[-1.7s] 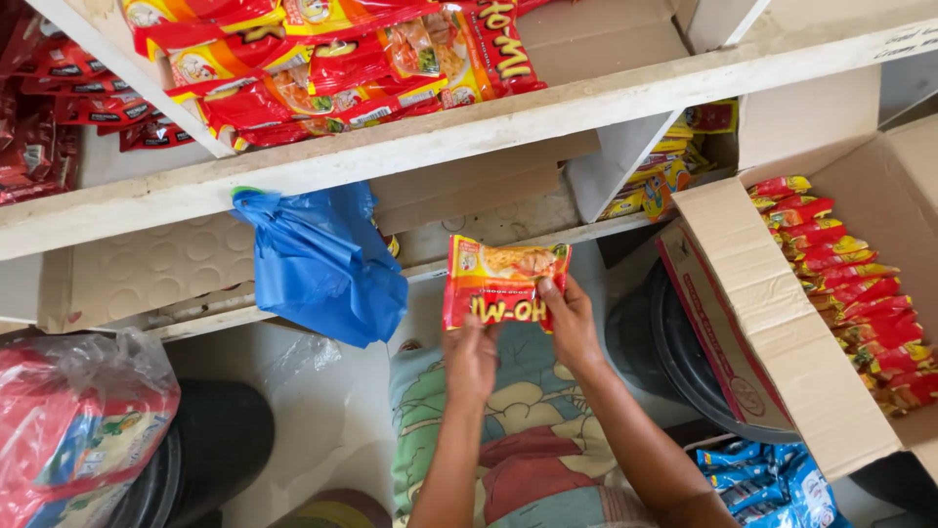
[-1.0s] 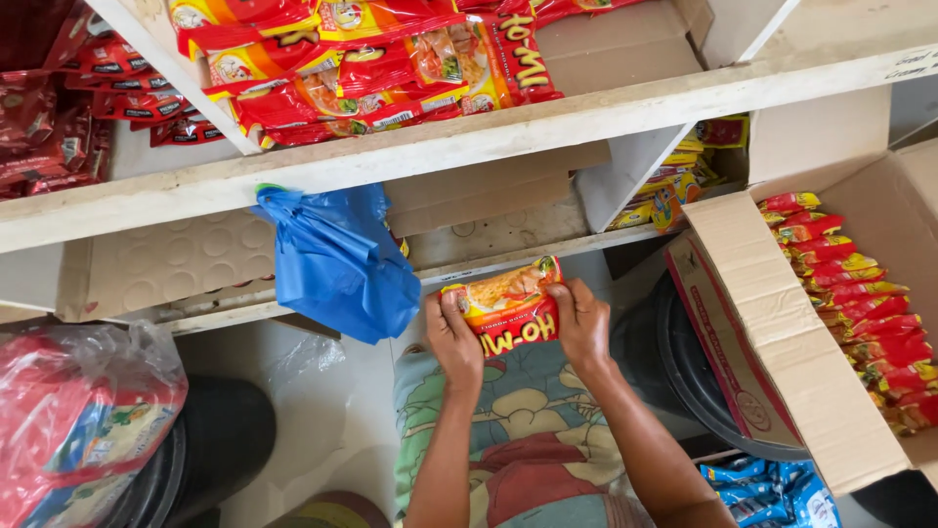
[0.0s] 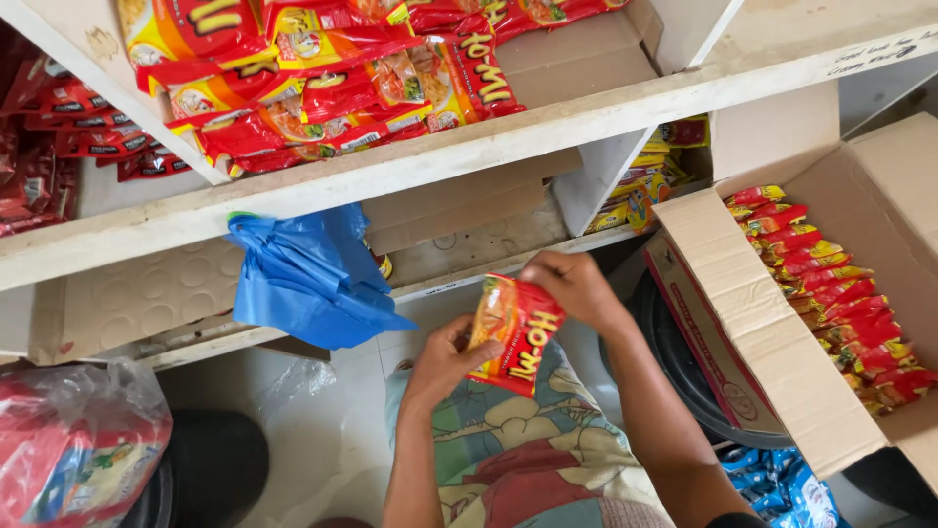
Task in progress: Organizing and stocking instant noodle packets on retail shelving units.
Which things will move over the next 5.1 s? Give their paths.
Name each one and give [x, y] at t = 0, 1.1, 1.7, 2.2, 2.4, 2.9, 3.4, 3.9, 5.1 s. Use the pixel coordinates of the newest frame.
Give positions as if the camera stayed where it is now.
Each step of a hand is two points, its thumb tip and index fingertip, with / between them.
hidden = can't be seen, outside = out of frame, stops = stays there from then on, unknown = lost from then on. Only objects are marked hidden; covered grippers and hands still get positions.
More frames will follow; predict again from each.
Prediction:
red Ho-Mi noodle packet: [514, 334] [548, 119] [480, 80] [462, 81] [480, 82] [465, 56] [472, 48] [459, 63] [473, 76]
left hand: [502, 351]/[499, 331] [492, 285]/[489, 251] [491, 300]/[496, 285] [498, 300]/[505, 285] [495, 306]/[500, 290] [501, 98]/[502, 35] [482, 108]/[471, 50] [505, 66]/[474, 29] [503, 143]/[512, 124]
right hand: [527, 278]/[528, 278] [581, 145]/[608, 109] [486, 75]/[506, 58] [451, 72]/[445, 25] [503, 48]/[502, 20] [506, 61]/[490, 32] [508, 58]/[498, 22] [510, 67]/[499, 32] [500, 71]/[495, 57]

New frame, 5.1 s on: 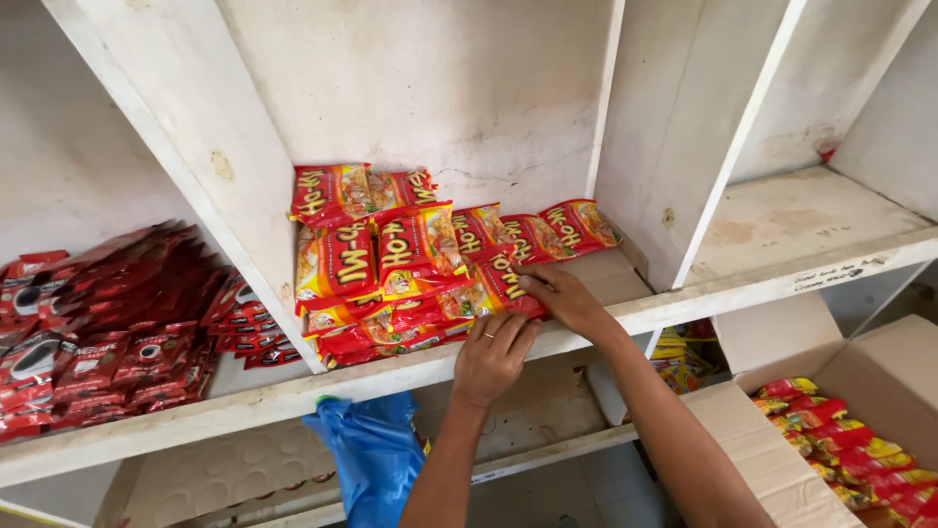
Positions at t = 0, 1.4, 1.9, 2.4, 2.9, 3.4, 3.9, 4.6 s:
red Ho-Mi noodle packet: hidden [820, 506] [800, 490] [818, 464] [671, 473] [560, 452] [552, 462] [545, 454]
right hand: [522, 284]/[518, 274] [835, 509]/[826, 493] [796, 512]/[789, 487] [822, 480]/[850, 487] [699, 480]/[693, 463] [603, 426]/[592, 425] [598, 429]/[600, 436] [592, 435]/[584, 440]

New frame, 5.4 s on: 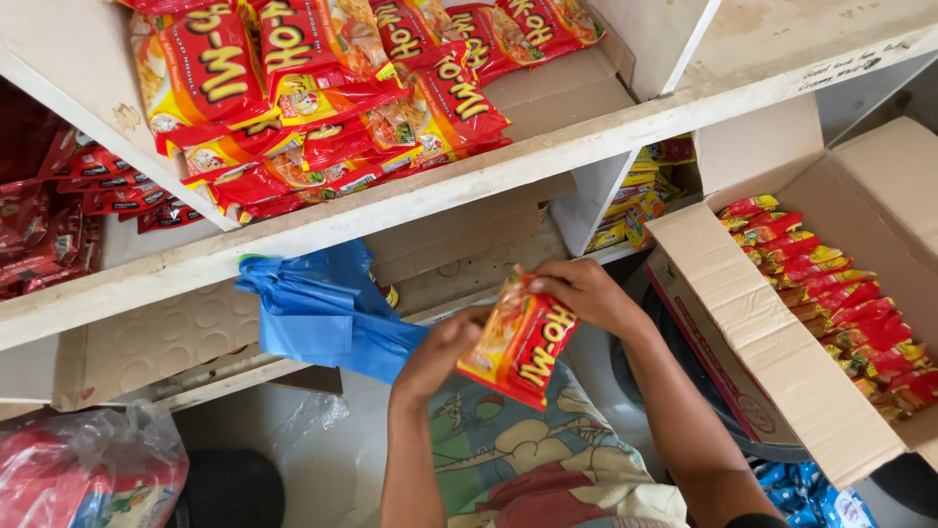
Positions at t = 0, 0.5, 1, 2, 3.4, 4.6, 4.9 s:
red Ho-Mi noodle packet: [519, 339] [515, 322] [505, 314] [496, 309] [507, 325] [512, 323] [515, 320]
left hand: [466, 317]/[491, 308] [513, 341]/[506, 318] [498, 320]/[486, 298] [437, 311]/[445, 293] [440, 308]/[452, 327] [451, 319]/[461, 330] [482, 322]/[477, 312]
right hand: [535, 278]/[532, 279] [541, 275]/[546, 280] [521, 305]/[521, 301] [526, 295]/[528, 283] [559, 276]/[551, 287] [566, 275]/[553, 282] [570, 271]/[560, 285]

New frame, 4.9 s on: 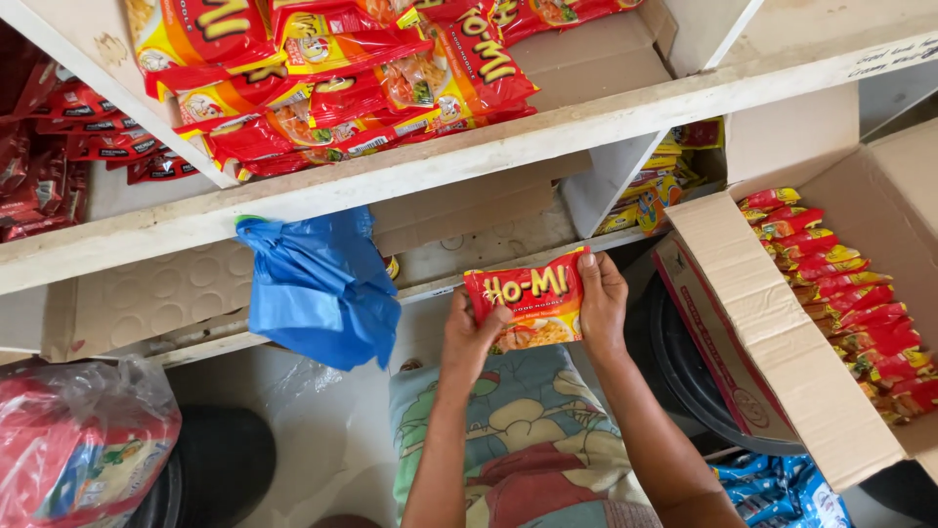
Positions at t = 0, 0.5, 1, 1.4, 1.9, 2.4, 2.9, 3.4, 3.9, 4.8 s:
red Ho-Mi noodle packet: [528, 302] [517, 294] [519, 296] [531, 286] [524, 295] [508, 293] [517, 302] [519, 297] [498, 277] [636, 127]
left hand: [493, 301]/[488, 290] [499, 307]/[480, 284] [447, 288]/[458, 295] [467, 286]/[472, 282] [468, 281]/[479, 297] [447, 282]/[461, 289] [458, 279]/[473, 280] [460, 277]/[475, 278] [431, 279]/[447, 276] [515, 305]/[506, 269]
right hand: [590, 256]/[577, 270] [571, 267]/[561, 270] [579, 263]/[566, 274] [587, 263]/[572, 269] [583, 266]/[569, 273] [560, 264]/[548, 273] [575, 266]/[556, 272] [574, 259]/[560, 273] [523, 316]/[514, 294] [649, 161]/[672, 141]

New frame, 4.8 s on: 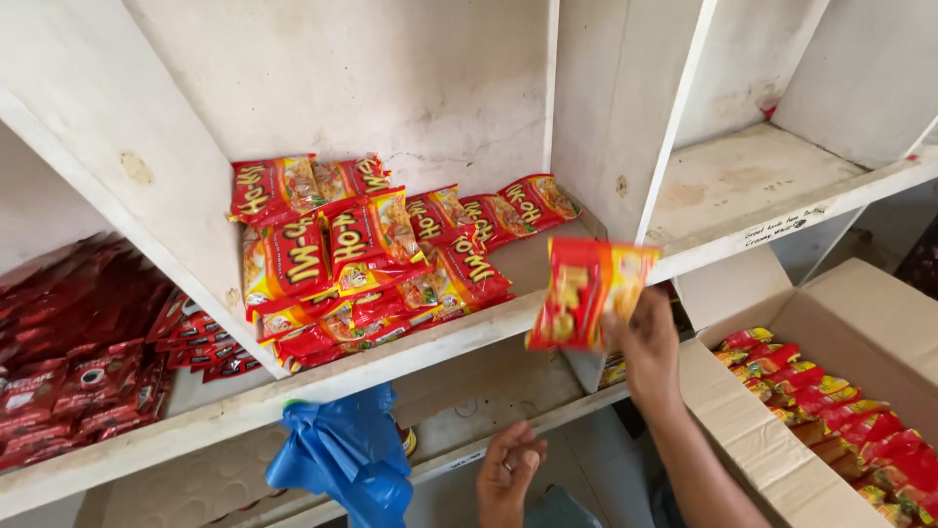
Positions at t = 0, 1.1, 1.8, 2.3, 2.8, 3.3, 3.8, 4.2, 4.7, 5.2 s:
red Ho-Mi noodle packet: [589, 296] [526, 266] [515, 270] stops
left hand: [532, 458]/[518, 422] [505, 284]/[504, 283] [497, 272]/[482, 255] [530, 296]/[492, 260] [512, 339]/[514, 315] [486, 346]/[492, 326] stops
right hand: [610, 317]/[623, 299] [534, 269]/[533, 250] [523, 272]/[521, 245] [829, 397]/[837, 388] unknown

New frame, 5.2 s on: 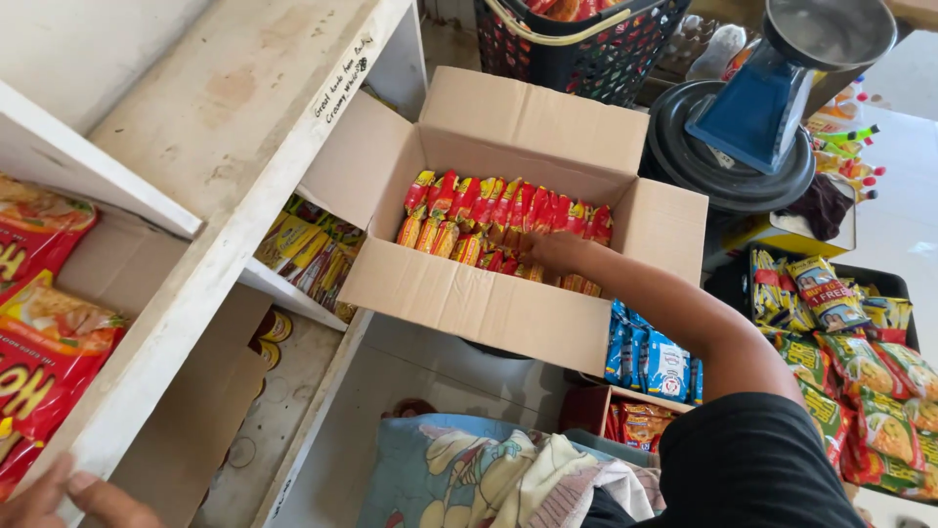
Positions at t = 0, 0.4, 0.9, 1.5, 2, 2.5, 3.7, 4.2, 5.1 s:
red Ho-Mi noodle packet: [533, 268] [529, 266] [499, 246] [382, 423] [390, 452] [404, 426] outside outside outside
open cardboard box of noodles: [507, 227] [507, 227] [507, 227] [511, 226] [506, 225] [491, 254] [458, 319] stops
left hand: [88, 492]/[89, 481] [455, 359]/[463, 346] [458, 377]/[463, 358] [367, 443]/[356, 426] [377, 470]/[363, 455] [394, 444]/[382, 423] outside outside outside
right hand: [550, 285]/[523, 269] [536, 286]/[516, 272] [520, 261]/[512, 228] [489, 340]/[451, 269] [476, 286]/[472, 250] [456, 336]/[445, 293] [261, 480]/[274, 473] [245, 479]/[251, 472] [287, 457]/[268, 458]

